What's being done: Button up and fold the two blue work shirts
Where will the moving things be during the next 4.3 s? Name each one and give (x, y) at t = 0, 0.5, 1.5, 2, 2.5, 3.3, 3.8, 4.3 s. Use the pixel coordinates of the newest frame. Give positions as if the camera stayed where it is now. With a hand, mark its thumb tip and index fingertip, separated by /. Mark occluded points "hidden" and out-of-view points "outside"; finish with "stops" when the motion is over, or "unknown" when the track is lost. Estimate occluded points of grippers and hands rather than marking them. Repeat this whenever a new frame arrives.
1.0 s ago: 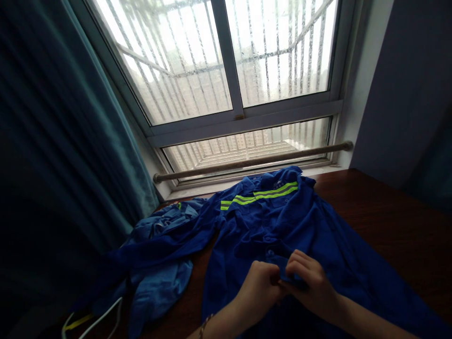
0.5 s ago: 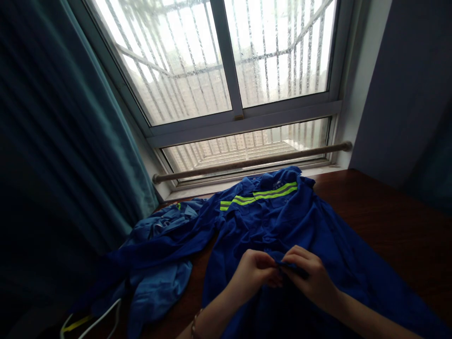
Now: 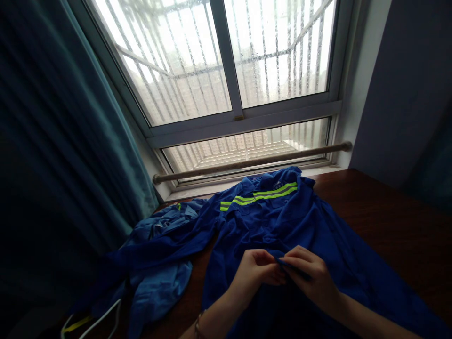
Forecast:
left hand: (283, 266)/(278, 265) (275, 255)/(274, 262) (277, 258)/(267, 256) (280, 263)/(271, 254) (281, 269)/(269, 257) (276, 262)/(266, 254) (274, 266)/(266, 254) (279, 269)/(270, 256)

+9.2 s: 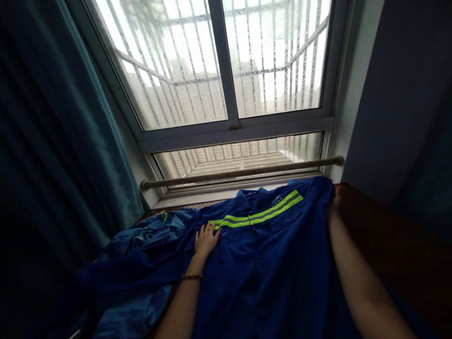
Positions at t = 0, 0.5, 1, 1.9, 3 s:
left hand: (221, 229)/(215, 222) (222, 230)/(214, 222) (217, 222)/(215, 218) (207, 231)/(203, 221) (246, 223)/(238, 216)
right hand: (336, 187)/(314, 186) (393, 196)/(380, 189) (309, 202)/(298, 189) unknown

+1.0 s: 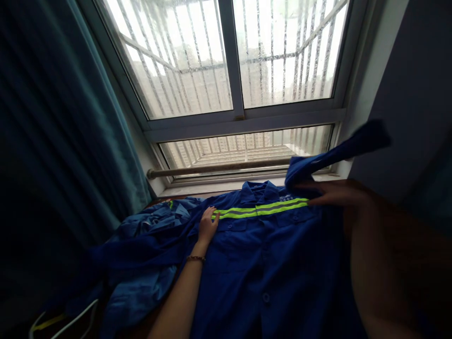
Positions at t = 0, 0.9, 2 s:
left hand: (220, 212)/(218, 209) (210, 220)/(206, 211) (248, 215)/(241, 207)

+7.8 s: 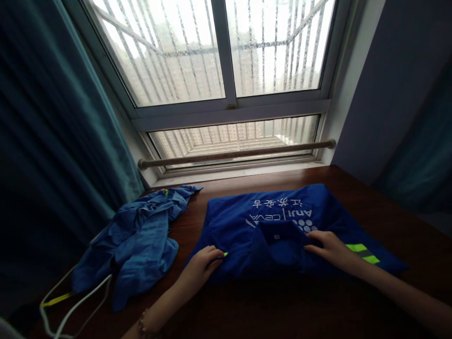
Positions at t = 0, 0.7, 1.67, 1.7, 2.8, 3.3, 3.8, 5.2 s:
dark blue long-sleeved work shirt: (279, 231) (269, 230) (294, 234) (299, 231) (363, 210) (345, 203) stops
light blue short-sleeved work shirt: (138, 243) (138, 243) (138, 243) (138, 243) (138, 243) (138, 243) (134, 242) (238, 248)
left hand: (222, 260)/(225, 260) (259, 243)/(255, 221) (240, 220)/(233, 205) (239, 219)/(232, 204) (244, 226)/(243, 211) (243, 226)/(240, 212) (182, 216)/(179, 211) (194, 292)/(196, 274)
right hand: (307, 245)/(304, 240) (283, 242)/(269, 220) (255, 264)/(253, 234) (257, 258)/(255, 230) (324, 201)/(325, 191) (302, 196)/(307, 195) (274, 223)/(275, 220) unknown

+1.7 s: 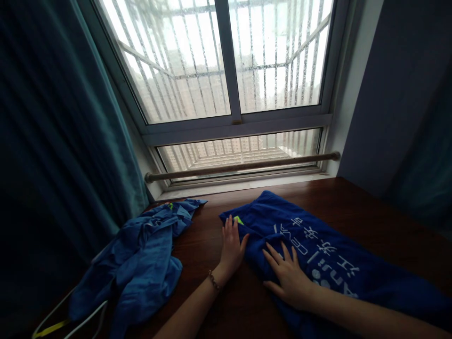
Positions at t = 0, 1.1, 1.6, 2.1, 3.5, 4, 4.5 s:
dark blue long-sleeved work shirt: (316, 256) (379, 228) (361, 223) stops
light blue short-sleeved work shirt: (140, 261) (140, 261) (140, 261) (138, 261) (245, 268) (251, 273) (259, 286)
left hand: (246, 235)/(239, 220) (252, 244)/(250, 227) (251, 244)/(247, 227) (188, 231)/(184, 227) (200, 321)/(202, 299) (215, 328)/(212, 333) outside
right hand: (267, 281)/(264, 248) (334, 216)/(334, 204) (310, 210)/(315, 209) (283, 240)/(283, 237) unknown

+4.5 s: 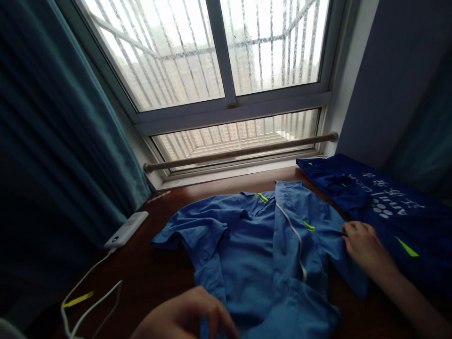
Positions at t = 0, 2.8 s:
left hand: (215, 317)/(218, 317) (185, 207)/(185, 203)
right hand: (341, 235)/(338, 232) (276, 223)/(275, 211)

